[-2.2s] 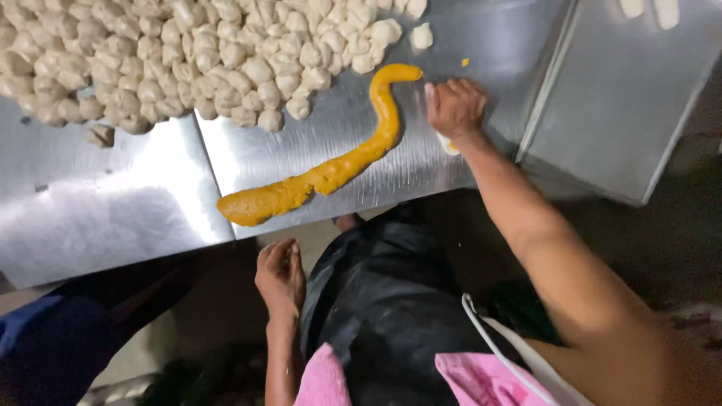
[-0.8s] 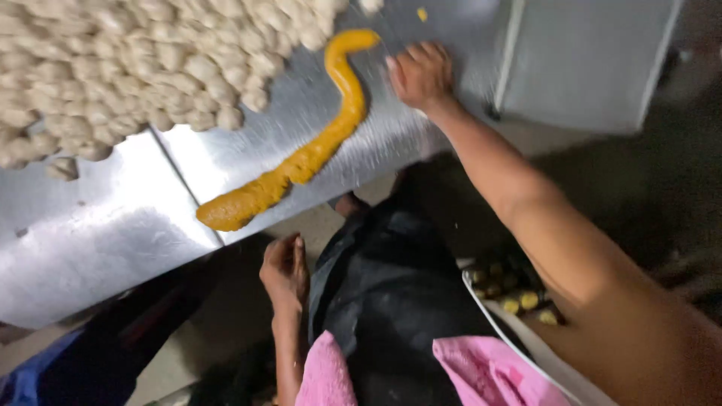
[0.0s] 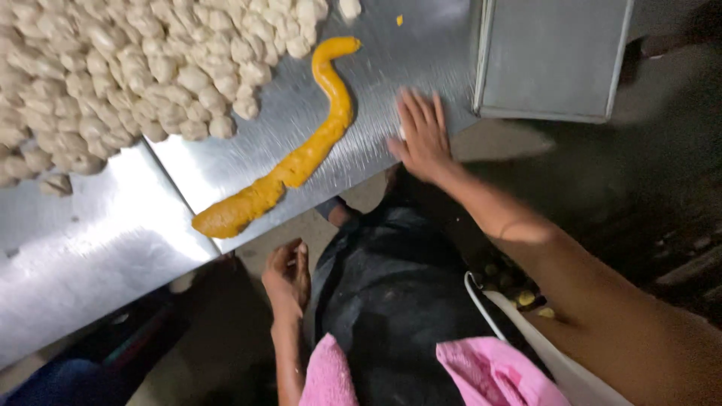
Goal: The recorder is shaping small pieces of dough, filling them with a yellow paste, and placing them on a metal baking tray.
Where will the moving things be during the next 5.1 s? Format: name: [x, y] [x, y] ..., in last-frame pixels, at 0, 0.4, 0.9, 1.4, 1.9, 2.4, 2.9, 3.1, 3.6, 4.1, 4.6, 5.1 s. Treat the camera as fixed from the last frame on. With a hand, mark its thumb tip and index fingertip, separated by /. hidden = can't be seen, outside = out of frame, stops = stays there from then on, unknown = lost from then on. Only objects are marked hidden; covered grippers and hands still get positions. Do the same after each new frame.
filled white dough roll: [403, 133] [415, 128] [431, 121] outside outside stops
white dough piece: hidden hidden hidden hidden hidden hidden hidden [220, 108] [327, 123] [334, 108] [429, 52] [415, 59]
small yellow paste piece: hidden hidden hidden hidden hidden hidden [415, 36] [438, 19] [416, 32] [379, 57] [431, 50] [415, 60]
left hand: [300, 243]/[298, 238] [289, 261]/[286, 258] [321, 207]/[317, 203] [434, 125]/[426, 121] [435, 115]/[424, 114] [364, 149]/[355, 147] [229, 121]/[219, 111] [234, 111]/[220, 112] [330, 120]/[320, 117] [335, 104]/[327, 107] [436, 47]/[430, 44] [424, 67]/[421, 64]
right hand: [389, 140]/[402, 99] [367, 92]/[387, 38] [443, 122]/[438, 112] outside outside [351, 54]/[347, 34] [411, 30]/[410, 12] [433, 30]/[436, 8] [418, 40]/[409, 30] [382, 63]/[374, 55] [433, 53]/[435, 49] [418, 69]/[419, 69]

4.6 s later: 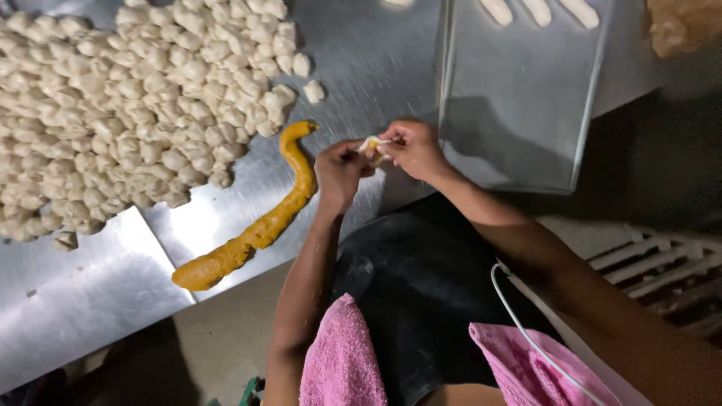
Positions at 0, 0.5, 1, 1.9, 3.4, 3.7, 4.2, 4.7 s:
white dough piece: [372, 149] [371, 143] hidden hidden [364, 175] [370, 168] hidden hidden
left hand: [373, 149]/[371, 143] [375, 154]/[373, 151] [388, 196]/[385, 167] [308, 259]/[303, 244] [246, 295]/[248, 288] [254, 290]/[255, 281] [255, 294]/[257, 286] [272, 294]/[273, 287]
right hand: [378, 148]/[380, 143] [377, 149]/[378, 149] [340, 117]/[350, 95] [332, 156]/[346, 113] [333, 136]/[351, 143] [337, 135]/[361, 149] [334, 141]/[350, 146] [337, 183]/[352, 154]

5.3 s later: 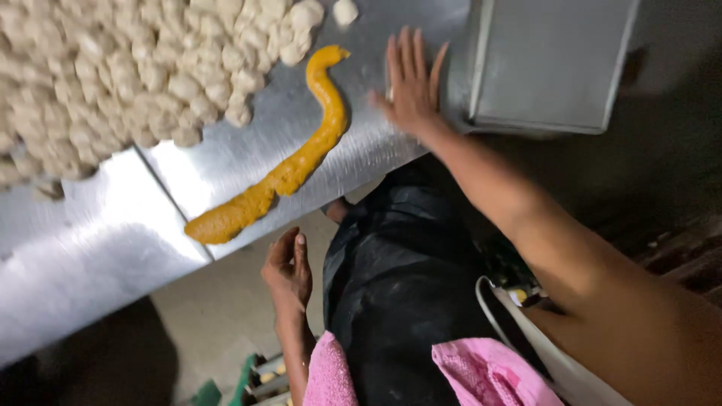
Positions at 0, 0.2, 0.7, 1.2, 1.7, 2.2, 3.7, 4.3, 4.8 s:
white dough piece: [390, 94] [418, 133] [532, 5] outside outside stops
white dough piece: hidden hidden hidden hidden [237, 101] [250, 187] [335, 149] [395, 111] [420, 96]
small yellow paste piece: hidden hidden hidden hidden hidden hidden [417, 58] [396, 114] [416, 95]
left hand: [297, 235]/[294, 230] [298, 219]/[294, 214] [384, 148]/[371, 149] [358, 160]/[349, 160] [249, 100]/[234, 101] [256, 185]/[246, 184] [331, 152]/[326, 145] [390, 113]/[393, 100] [418, 97]/[402, 93]
right hand: [368, 94]/[394, 39] [424, 132]/[423, 114] outside outside [382, 60]/[367, 45] [388, 94]/[364, 77] [424, 69]/[416, 58] [402, 112]/[399, 102] [425, 100]/[423, 90]

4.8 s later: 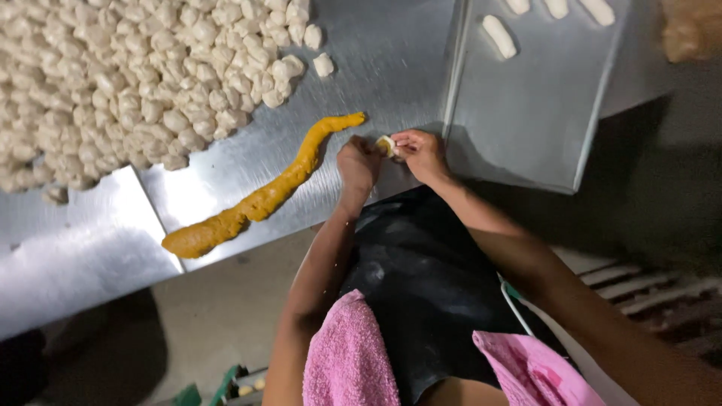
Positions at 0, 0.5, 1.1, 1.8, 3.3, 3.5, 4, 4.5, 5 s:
white dough piece: [387, 147] [388, 138] [380, 163] [390, 163] hidden hidden hidden [382, 186] [496, 92]
left hand: [383, 149]/[369, 144] [390, 154]/[389, 152] [296, 218]/[291, 210] [256, 242]/[255, 233] [242, 269]/[245, 263] [251, 267]/[253, 257] [252, 262]/[255, 256] [254, 246]/[256, 238] [310, 197]/[309, 193]
right hand: [394, 150]/[392, 141] [399, 147]/[395, 146] [336, 126]/[343, 88] [346, 141]/[366, 139] [350, 133]/[365, 135] [352, 140]/[374, 153] [338, 168]/[365, 123] [381, 193]/[384, 175] [513, 94]/[505, 81]

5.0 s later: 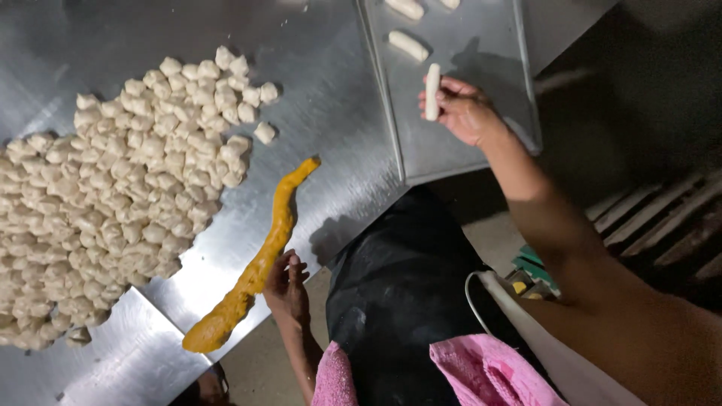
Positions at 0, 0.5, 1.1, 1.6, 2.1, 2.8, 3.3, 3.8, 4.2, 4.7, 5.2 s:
white dough piece: [432, 91] [438, 31] [449, 36] stops
white dough piece: hidden hidden hidden [146, 274] [143, 307] [237, 270] [280, 242] [356, 181] [351, 180] [344, 176] [346, 203]
small yellow paste piece: hidden hidden hidden [355, 178] [324, 184] [273, 222] [284, 238] [354, 181] [350, 180] [344, 176] hidden
left hand: [293, 257]/[293, 252] [316, 252]/[311, 251] [283, 299]/[283, 294] [137, 277]/[120, 269] [136, 311]/[119, 299] [232, 271]/[236, 266] [281, 245]/[279, 228] [352, 184]/[344, 183] [349, 185]/[345, 190] [353, 192]/[349, 185] [305, 258]/[302, 252]
right hand: [440, 93]/[428, 83] [412, 55]/[418, 39] [307, 174]/[298, 174] [356, 176]/[354, 170] [321, 188]/[319, 174] [280, 225]/[270, 216] [292, 240]/[280, 229] [359, 176]/[352, 169] [359, 178]/[356, 173] [364, 183]/[356, 183] [309, 173]/[304, 137]

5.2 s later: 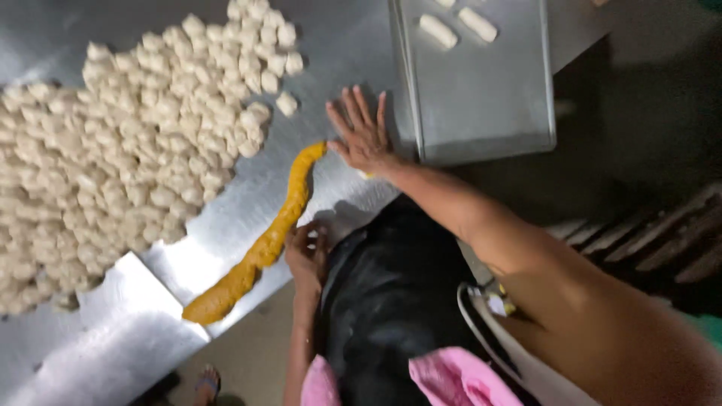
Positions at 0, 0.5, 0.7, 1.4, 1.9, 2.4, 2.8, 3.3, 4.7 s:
left hand: [323, 225]/[318, 219] [313, 245]/[310, 234] [360, 212]/[361, 203] [396, 219]/[381, 173] [365, 219]/[359, 200] [320, 261]/[308, 242] [306, 265]/[301, 246] [327, 259]/[321, 240] [313, 255]/[304, 242]
right hand: [329, 139]/[328, 101] [331, 162]/[331, 127] [334, 153]/[344, 143] [331, 136]/[343, 137] [312, 132]/[334, 134] [322, 142]/[340, 143] [325, 144]/[342, 145] [325, 144]/[349, 149] [328, 153]/[346, 103]

